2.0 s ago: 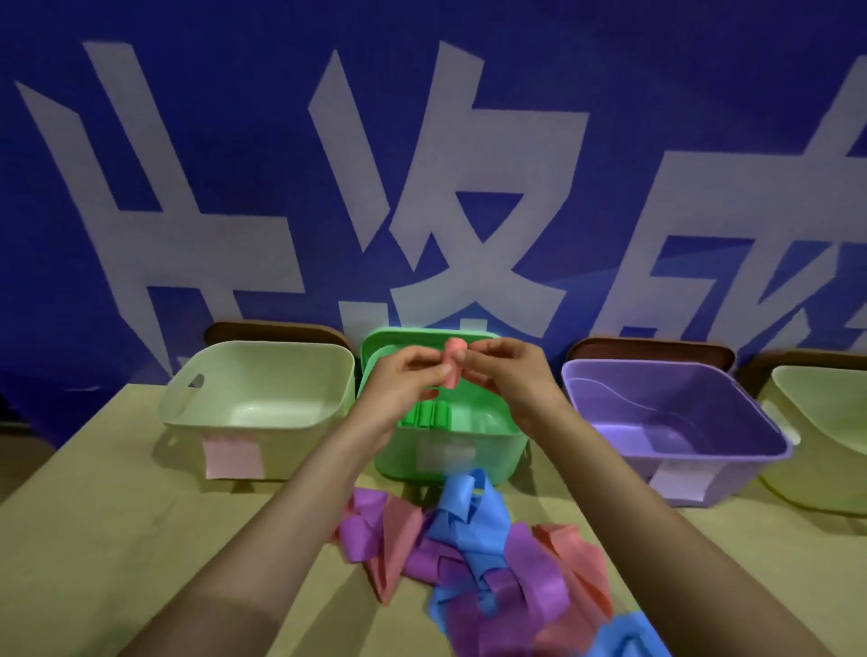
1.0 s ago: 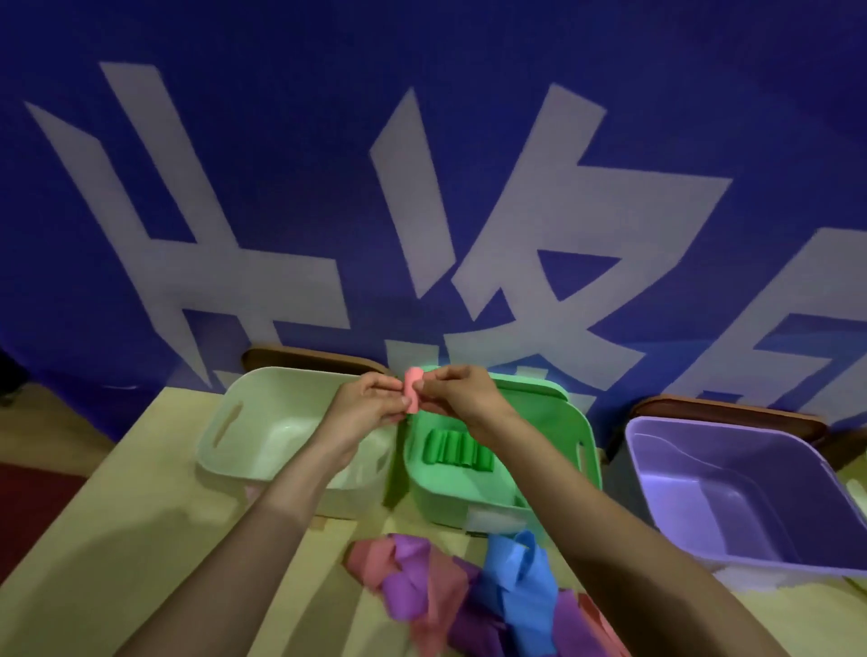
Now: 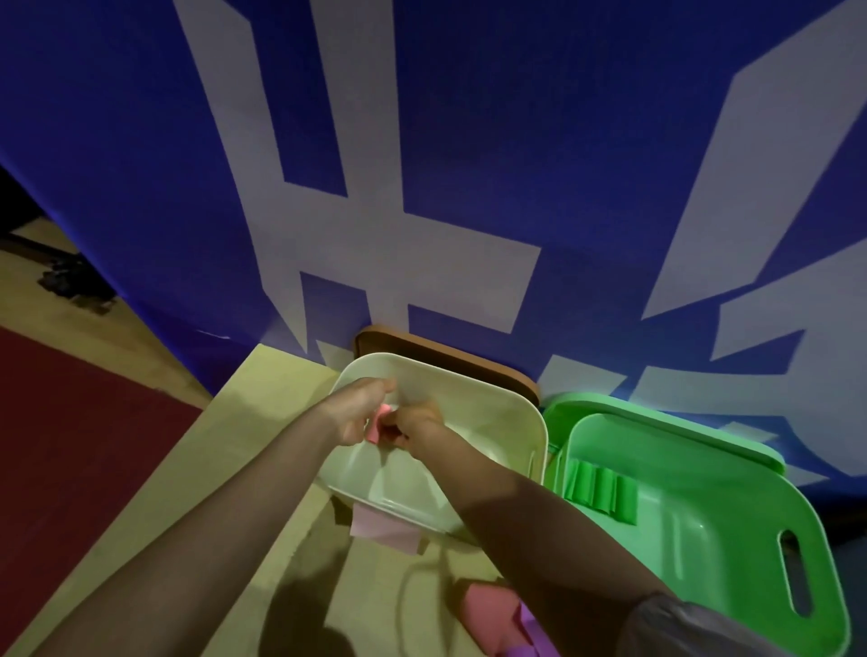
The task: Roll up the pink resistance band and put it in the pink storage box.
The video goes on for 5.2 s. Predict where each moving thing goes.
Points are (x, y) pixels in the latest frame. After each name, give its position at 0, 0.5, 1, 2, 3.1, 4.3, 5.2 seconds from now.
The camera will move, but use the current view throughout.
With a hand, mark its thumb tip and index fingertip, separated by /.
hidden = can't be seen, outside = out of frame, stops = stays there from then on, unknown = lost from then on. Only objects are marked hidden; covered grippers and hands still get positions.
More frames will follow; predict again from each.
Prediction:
pink resistance band: (489, 614) (489, 614) (489, 614) (518, 553) (583, 637) outside outside
bunch of purple resistance bands: (532, 637) (532, 637) (532, 637) (532, 637) outside outside hidden
left hand: (396, 381)/(395, 392) (394, 377)/(389, 401) (460, 408)/(466, 406) outside outside outside outside
right hand: (375, 419)/(385, 414) (387, 428)/(382, 430) (509, 411)/(506, 413) outside outside outside outside

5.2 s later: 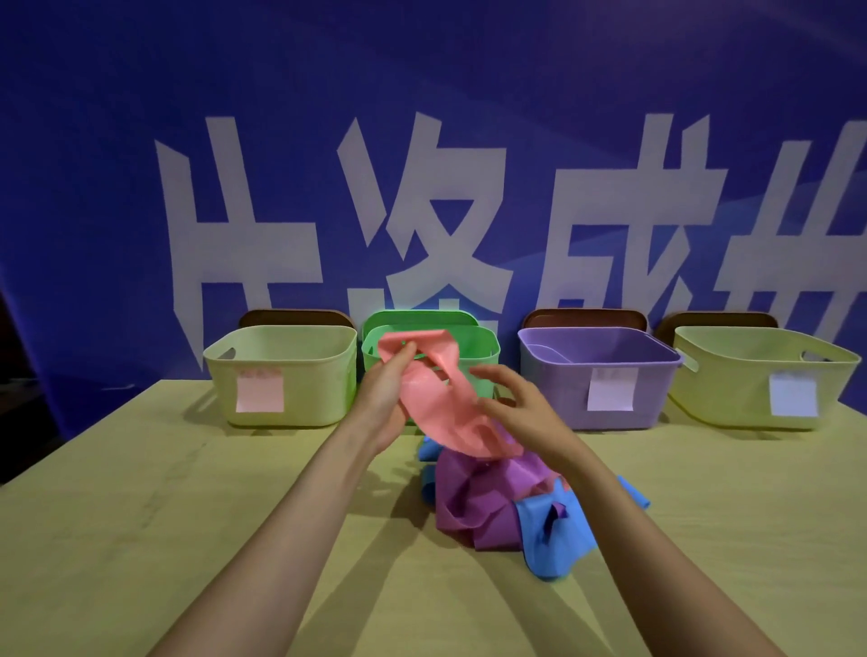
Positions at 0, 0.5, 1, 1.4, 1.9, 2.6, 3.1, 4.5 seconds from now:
pink resistance band: (442, 397) (470, 380) (471, 423) (475, 415) (469, 441) (468, 432) (436, 398) (453, 427)
left hand: (416, 345)/(430, 348) (421, 336)/(428, 320) (450, 343)/(446, 335) (442, 343)/(440, 355) (422, 386)/(418, 372) (413, 336)/(414, 323) (383, 333)/(372, 303) (414, 325)/(414, 323)
right hand: (471, 400)/(468, 372) (488, 372)/(456, 352) (477, 338)/(479, 338) (502, 321)/(502, 330) (501, 357)/(513, 368) (490, 404)/(474, 387) (510, 410)/(504, 418) (468, 502)/(467, 496)

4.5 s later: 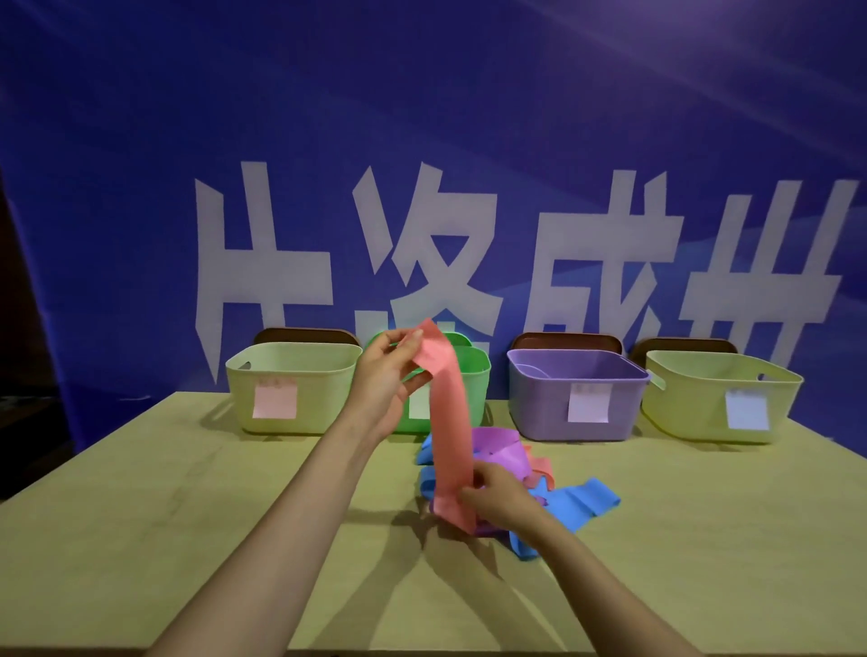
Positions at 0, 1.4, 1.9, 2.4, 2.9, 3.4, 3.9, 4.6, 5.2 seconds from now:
pink resistance band: (450, 423) (436, 448) (441, 477) (430, 584) (436, 538) (434, 533) (430, 527) stops
left hand: (421, 335)/(421, 333) (401, 370)/(401, 367) (446, 342)/(435, 342) (437, 473)/(430, 470) (433, 445)/(434, 446) (427, 442)/(434, 445) (422, 439)/(430, 441) (430, 448)/(429, 440) (433, 453)/(429, 438)
right hand: (461, 491)/(461, 487) (473, 476)/(477, 497) (448, 410)/(438, 379) (442, 475)/(442, 462) (439, 440)/(439, 441) (441, 441)/(431, 439) (439, 437)/(434, 440) (441, 451)/(438, 445) (440, 448)/(436, 440)

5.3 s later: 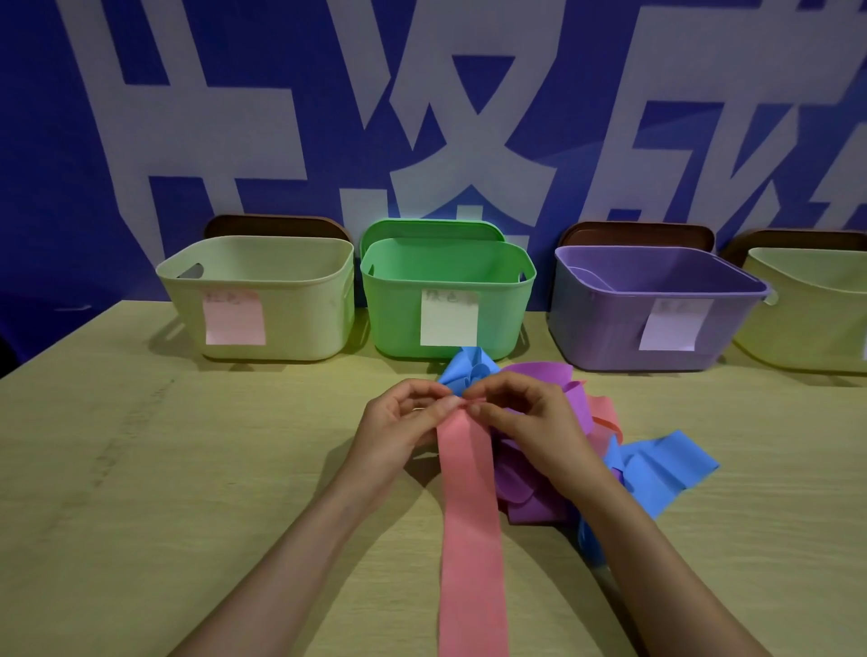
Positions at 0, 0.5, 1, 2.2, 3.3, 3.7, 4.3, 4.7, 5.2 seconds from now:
pink resistance band: (471, 522) (465, 517) (462, 515) (463, 507) (460, 480) (457, 469) (459, 457) (464, 444) (461, 432)
left hand: (457, 403)/(452, 391) (458, 411)/(448, 386) (455, 411)/(448, 398) (467, 422)/(456, 397) (464, 412)/(456, 397) (460, 415)/(455, 396) (461, 410)/(453, 401) (464, 413)/(457, 397) (456, 413)/(452, 396)

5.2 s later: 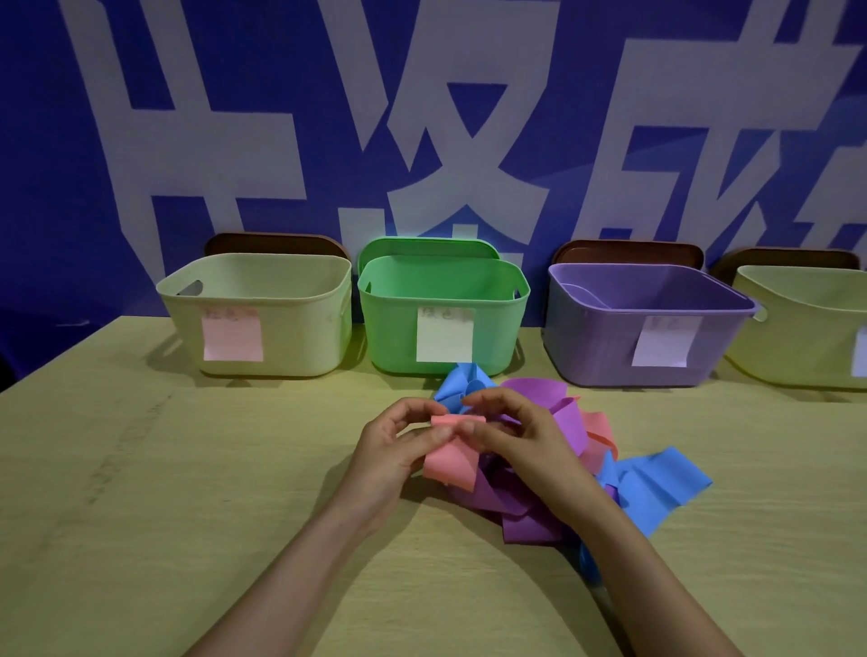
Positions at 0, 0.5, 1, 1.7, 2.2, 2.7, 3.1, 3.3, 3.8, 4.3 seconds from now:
pink resistance band: (455, 448) (458, 437) (457, 424) (464, 408) (450, 323) (375, 198) (294, 237) (262, 285) (257, 337) (252, 329)
left hand: (451, 429)/(447, 412) (448, 417)/(445, 407) (451, 422)/(445, 403) (464, 427)/(456, 399) (448, 346)/(440, 320) (379, 222)/(367, 208) (273, 234)/(279, 239) (233, 286)/(250, 295) (240, 314)/(239, 308) (234, 308)/(246, 310)
right hand: (464, 424)/(464, 407) (466, 433)/(458, 413) (471, 414)/(464, 411) (470, 408)/(469, 377) (449, 310)/(458, 300) (378, 197)/(378, 203) (293, 237)/(298, 228) (265, 281)/(266, 270) (248, 323)/(250, 328) (253, 315)/(247, 310)

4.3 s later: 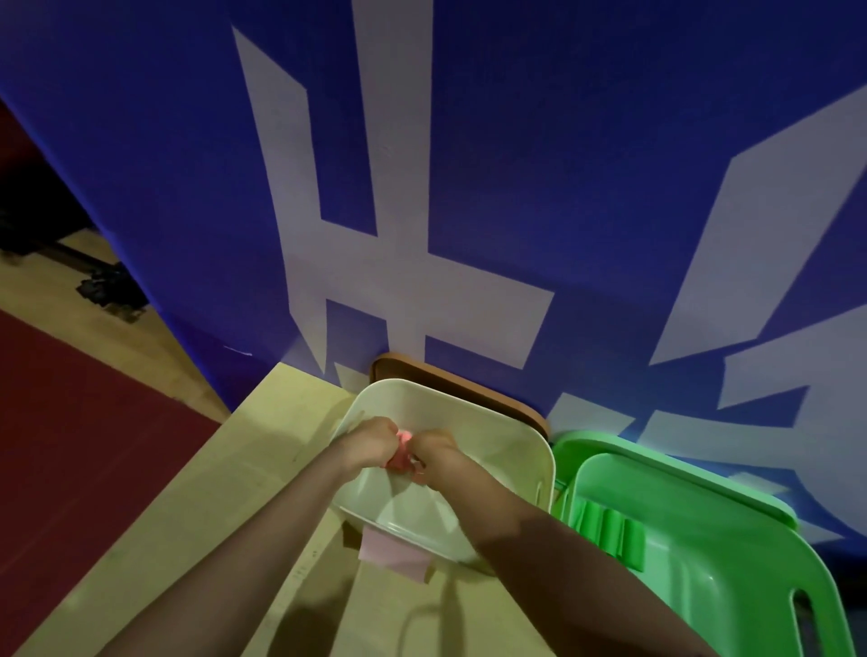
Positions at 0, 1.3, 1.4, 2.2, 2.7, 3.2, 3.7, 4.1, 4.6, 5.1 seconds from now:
pink resistance band: (404, 451) (461, 567) (461, 567) hidden hidden hidden hidden hidden hidden hidden
left hand: (392, 449)/(405, 455) outside outside outside outside outside outside outside outside outside
right hand: (410, 446)/(405, 442) outside outside outside unknown

